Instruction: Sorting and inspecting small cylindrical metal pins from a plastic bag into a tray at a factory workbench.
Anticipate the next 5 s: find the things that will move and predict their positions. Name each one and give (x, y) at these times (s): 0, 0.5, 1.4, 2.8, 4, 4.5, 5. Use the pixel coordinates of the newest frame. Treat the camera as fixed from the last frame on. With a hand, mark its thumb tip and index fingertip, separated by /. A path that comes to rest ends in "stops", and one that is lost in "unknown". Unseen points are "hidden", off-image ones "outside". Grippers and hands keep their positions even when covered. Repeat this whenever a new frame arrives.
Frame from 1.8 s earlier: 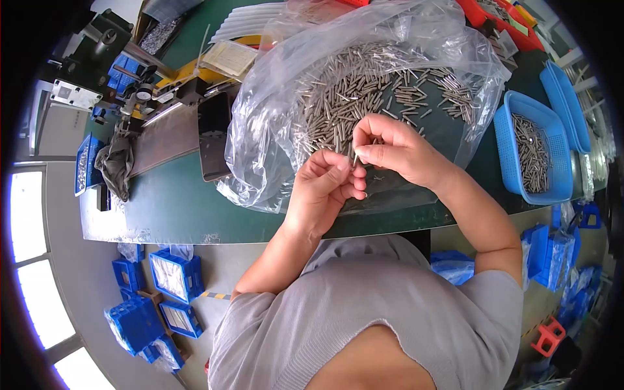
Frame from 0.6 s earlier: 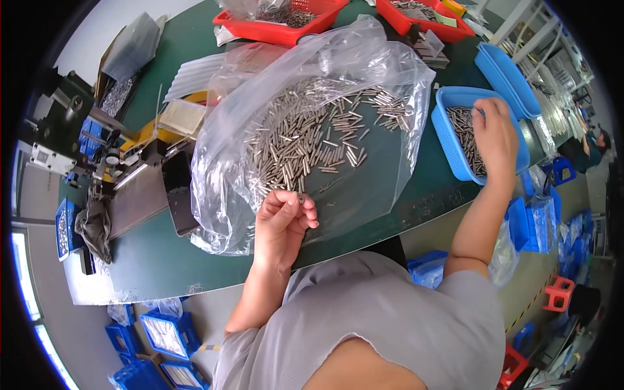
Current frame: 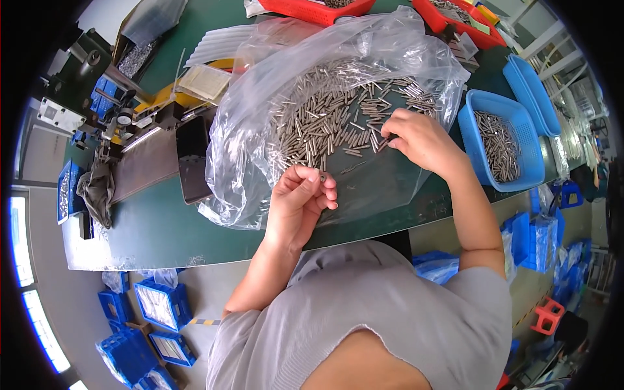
small metal ring gauge: (323, 176) (344, 178) (330, 162) hidden (347, 161) (346, 157) (335, 149)
small metal pin: hidden hidden (339, 159) hidden (355, 161) (348, 160) (392, 132)
left hand: (314, 174)/(317, 178) (333, 173)/(335, 178) (323, 156)/(324, 159) (296, 149)/(300, 151) (338, 153)/(342, 158) (342, 159)/(342, 163) (327, 146)/(329, 151)
right hand: (394, 143)/(393, 135) (379, 145)/(383, 139) (347, 158)/(346, 156) (316, 132)/(322, 132) (370, 158)/(371, 156) (357, 164)/(360, 161) (387, 110)/(378, 116)

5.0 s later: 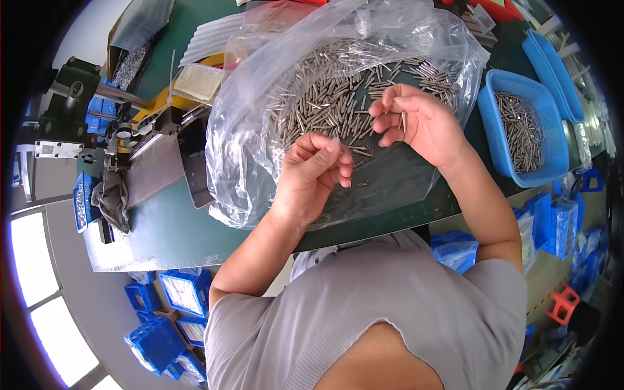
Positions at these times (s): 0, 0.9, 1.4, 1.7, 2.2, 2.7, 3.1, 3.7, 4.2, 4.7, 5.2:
small metal ring gauge: (340, 145) (349, 154) (348, 151) (342, 147) (338, 148) (348, 157) (350, 153) (347, 152) (352, 157) (352, 157) (347, 152)
small metal pin: hidden hidden hidden hidden hidden hidden hidden (373, 133) (365, 142) (356, 151) hidden
left hand: (331, 143)/(334, 147) (342, 149)/(344, 155) (341, 149)/(343, 155) (334, 145)/(336, 153) (326, 141)/(330, 148) (340, 148)/(344, 155) (342, 150)/(344, 155) (337, 148)/(343, 155) (342, 150)/(346, 155) (342, 152)/(345, 155) (336, 146)/(341, 153)
right hand: (397, 98)/(387, 104) (371, 144)/(374, 142) (360, 154)/(362, 151) (369, 120)/(369, 125) (353, 159)/(359, 148) (361, 137)/(361, 135) (360, 139)/(361, 141) (379, 137)/(380, 125) (375, 130)/(369, 131) (367, 141)/(362, 143) (398, 93)/(389, 100)

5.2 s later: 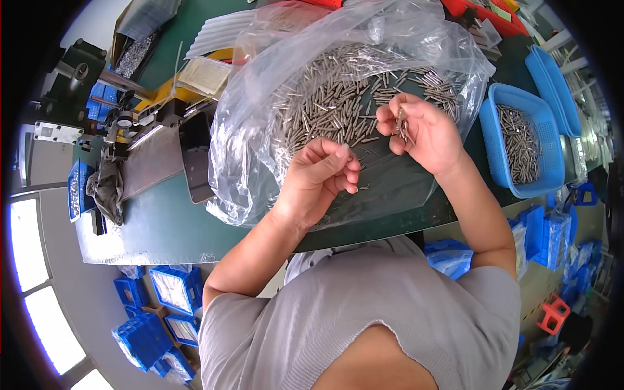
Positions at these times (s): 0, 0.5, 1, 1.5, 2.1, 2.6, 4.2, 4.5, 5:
small metal ring gauge: (350, 155) (344, 151) (353, 158) (352, 161) (354, 159) (345, 153) (341, 166) (343, 158) (352, 154)
small metal pin: hidden hidden hidden hidden hidden (355, 144) (398, 124) hidden hidden
right hand: (403, 100)/(394, 107) (366, 149)/(371, 142) (370, 140)/(365, 143) (369, 150)/(367, 148) (406, 92)/(394, 98) (371, 144)/(368, 136) (407, 124)/(413, 121) (515, 115)/(520, 115) (420, 118)/(418, 110)

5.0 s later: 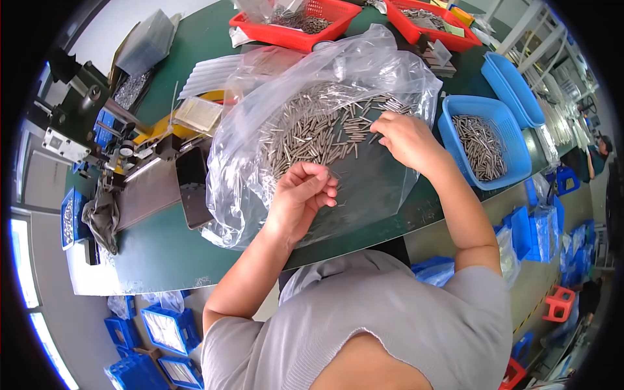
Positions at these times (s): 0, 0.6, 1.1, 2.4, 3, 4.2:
right hand: (385, 140)/(382, 133) (342, 158)/(341, 158) (339, 164)/(341, 165) (360, 129)/(355, 131) (343, 162)/(344, 157) (359, 131)/(354, 138)

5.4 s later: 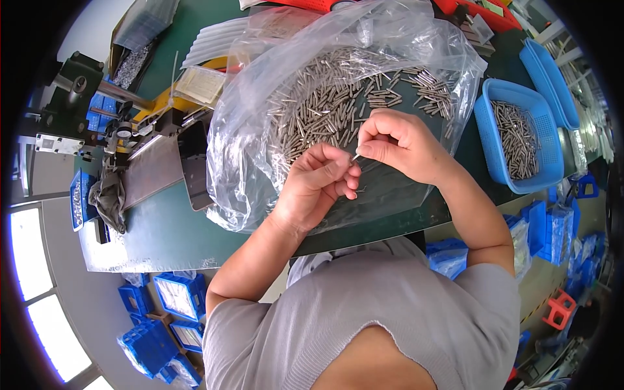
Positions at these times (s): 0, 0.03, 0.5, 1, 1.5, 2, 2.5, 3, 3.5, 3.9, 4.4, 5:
small metal ring gauge: (351, 162) (351, 162) (347, 159) (344, 157) (348, 158) (348, 159) (341, 153) (335, 151) (344, 156) stops
small metal pin: (356, 156) (354, 159) (392, 105) hidden hidden hidden hidden hidden hidden hidden hidden hidden
left hand: (341, 156)/(346, 160) (341, 156)/(347, 160) (335, 155)/(342, 157) (333, 154)/(339, 157) (337, 154)/(344, 155) (338, 155)/(344, 157) (330, 151)/(334, 152) (324, 149)/(329, 152) (333, 152)/(338, 154) stops
right hand: (363, 150)/(371, 146) (362, 152)/(371, 147) (394, 94)/(385, 101) (365, 141)/(367, 130) (362, 134)/(359, 137) (359, 143)/(358, 145) (384, 104)/(377, 108) (364, 145)/(361, 138) (364, 135)/(369, 133) (361, 143)/(368, 139) (353, 150)/(358, 150) (365, 127)/(359, 118)

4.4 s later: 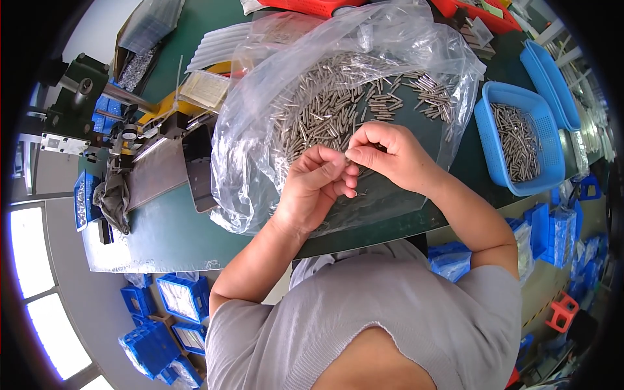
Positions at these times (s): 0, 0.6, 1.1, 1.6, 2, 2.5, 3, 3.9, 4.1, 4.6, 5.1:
small metal pin: hidden hidden hidden hidden hidden hidden (359, 136) (350, 157) (388, 121) hidden hidden
right hand: (353, 154)/(358, 154) (365, 131)/(360, 122) (363, 135)/(362, 136) (360, 143)/(356, 143) (364, 131)/(360, 134) (374, 120)/(382, 114) (368, 130)/(373, 129) (353, 155)/(362, 154) (400, 115)/(405, 114) (492, 107)/(494, 93) (388, 135)/(391, 131)

